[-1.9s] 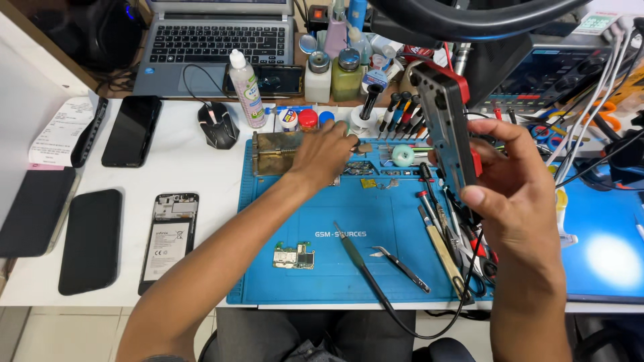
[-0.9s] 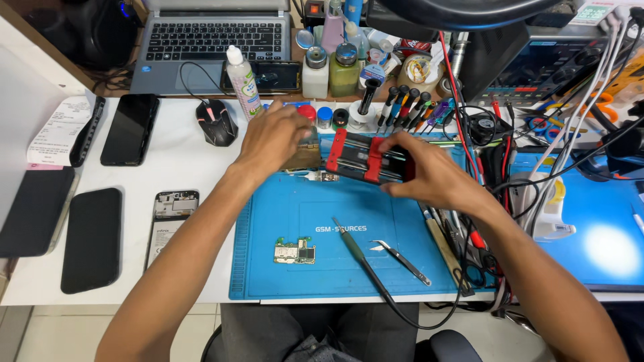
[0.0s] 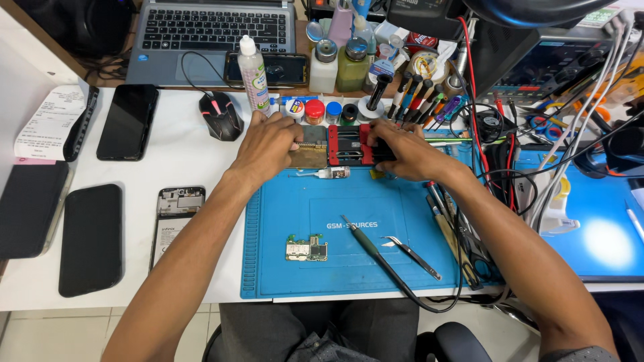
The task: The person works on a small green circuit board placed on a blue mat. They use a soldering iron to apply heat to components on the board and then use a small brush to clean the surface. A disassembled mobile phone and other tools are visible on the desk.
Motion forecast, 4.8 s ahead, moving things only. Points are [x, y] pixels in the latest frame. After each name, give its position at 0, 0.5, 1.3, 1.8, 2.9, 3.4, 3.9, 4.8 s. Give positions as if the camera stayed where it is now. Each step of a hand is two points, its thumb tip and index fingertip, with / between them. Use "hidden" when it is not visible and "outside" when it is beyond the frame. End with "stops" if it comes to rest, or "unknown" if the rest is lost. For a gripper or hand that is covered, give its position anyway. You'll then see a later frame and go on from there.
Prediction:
black curved tweezers: [414, 256] [414, 256] [414, 256] [414, 256] [414, 256] [410, 253] [407, 252] [313, 202]
left hand: [296, 148]/[296, 146] [299, 146]/[298, 144] [291, 172]/[295, 167] [300, 171]/[298, 178] [296, 177]/[290, 181] [299, 175]/[294, 178] [250, 195]/[250, 199] [159, 358]/outside
right hand: [380, 170]/[372, 148] [379, 170]/[372, 149] [376, 171]/[369, 144] [412, 184]/[402, 157] [420, 230]/[413, 220] [410, 253]/[409, 249] [413, 255]/[411, 249] [309, 198]/[288, 177]

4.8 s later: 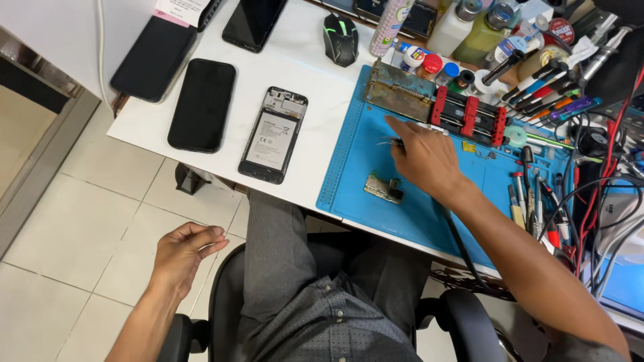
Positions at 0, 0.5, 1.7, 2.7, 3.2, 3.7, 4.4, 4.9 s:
green-handled soldering iron: [446, 214] [446, 214] [446, 214] [446, 214] [444, 211] [448, 210] [519, 214] [478, 234]
black curved tweezers: [404, 145] [443, 136] [436, 158] hidden hidden [512, 210] stops
left hand: [219, 231]/[212, 236] [224, 207]/[220, 202] [306, 228]/[279, 207] [297, 250]/[291, 259] [342, 265]/[368, 269] [350, 154]/[357, 144] [86, 216]/[63, 214] [474, 266]/[473, 246]
right hand: [401, 141]/[388, 114] [427, 138]/[408, 125] [415, 158]/[411, 133] [460, 215]/[465, 200] [443, 228]/[459, 210] [451, 224]/[458, 220] [517, 239]/[541, 211] [482, 264]/[520, 254]

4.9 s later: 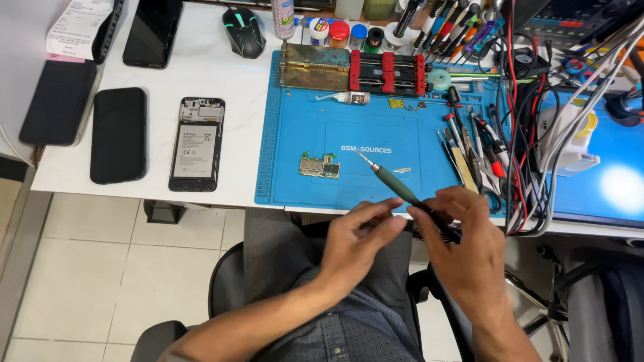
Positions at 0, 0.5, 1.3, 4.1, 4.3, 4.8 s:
green-handled soldering iron: [399, 188] [431, 190] outside hidden [497, 209] [416, 185]
small green circuit board: [319, 166] [319, 166] [319, 166] [350, 172] [376, 202] [350, 196]
left hand: [399, 220]/[402, 201] [450, 205]/[449, 218] [394, 170]/[417, 163] [326, 183]/[319, 152] [347, 209]/[335, 174] [346, 208]/[341, 195]
right hand: [413, 216]/[444, 196] [457, 224]/[483, 158] outside [597, 134]/[569, 157] [453, 230]/[493, 205] [406, 191]/[408, 165]

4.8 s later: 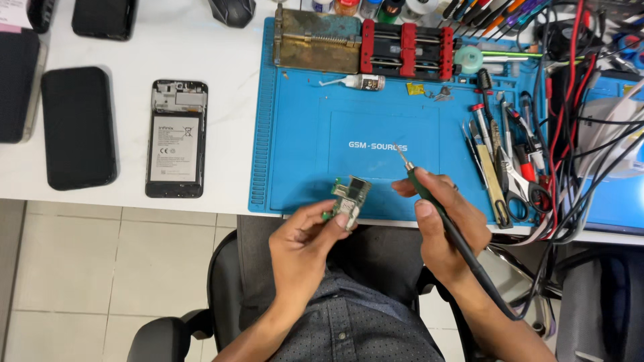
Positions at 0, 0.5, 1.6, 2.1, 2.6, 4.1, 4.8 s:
green-handled soldering iron: [430, 199] [385, 235] stops
right hand: [418, 209]/[420, 174] [373, 230]/[376, 220] stops

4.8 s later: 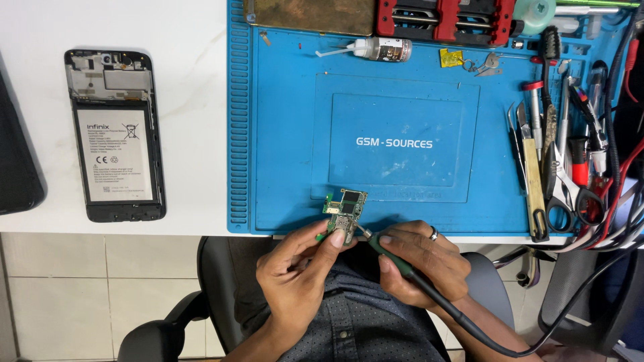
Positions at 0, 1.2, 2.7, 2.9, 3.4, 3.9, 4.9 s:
green-handled soldering iron: [397, 262] [402, 264] [404, 264] [402, 263] [400, 264] [411, 267] [427, 267]
left hand: [339, 239]/[327, 223] [339, 239]/[328, 224] [338, 239]/[326, 223] [339, 239]/[328, 224] [338, 239]/[328, 224] [339, 238]/[329, 226] [326, 237]/[322, 215]
right hand: [381, 256]/[386, 241] [388, 258]/[389, 243] [389, 260]/[391, 243] [388, 260]/[389, 243] [383, 260]/[386, 240] [397, 263]/[396, 245] [412, 262]/[416, 245]

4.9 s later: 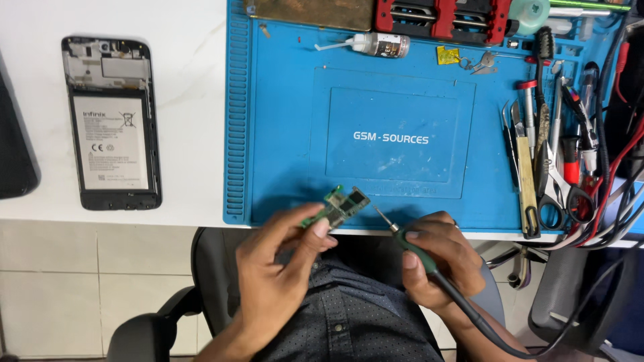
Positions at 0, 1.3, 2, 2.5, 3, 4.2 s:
green-handled soldering iron: [423, 260] [389, 257] stops
small green circuit board: [338, 207] [335, 194] stops
left hand: [323, 229]/[320, 207] [320, 204]/[326, 189] stops
right hand: [407, 255]/[412, 239] [373, 251]/[376, 235] stops

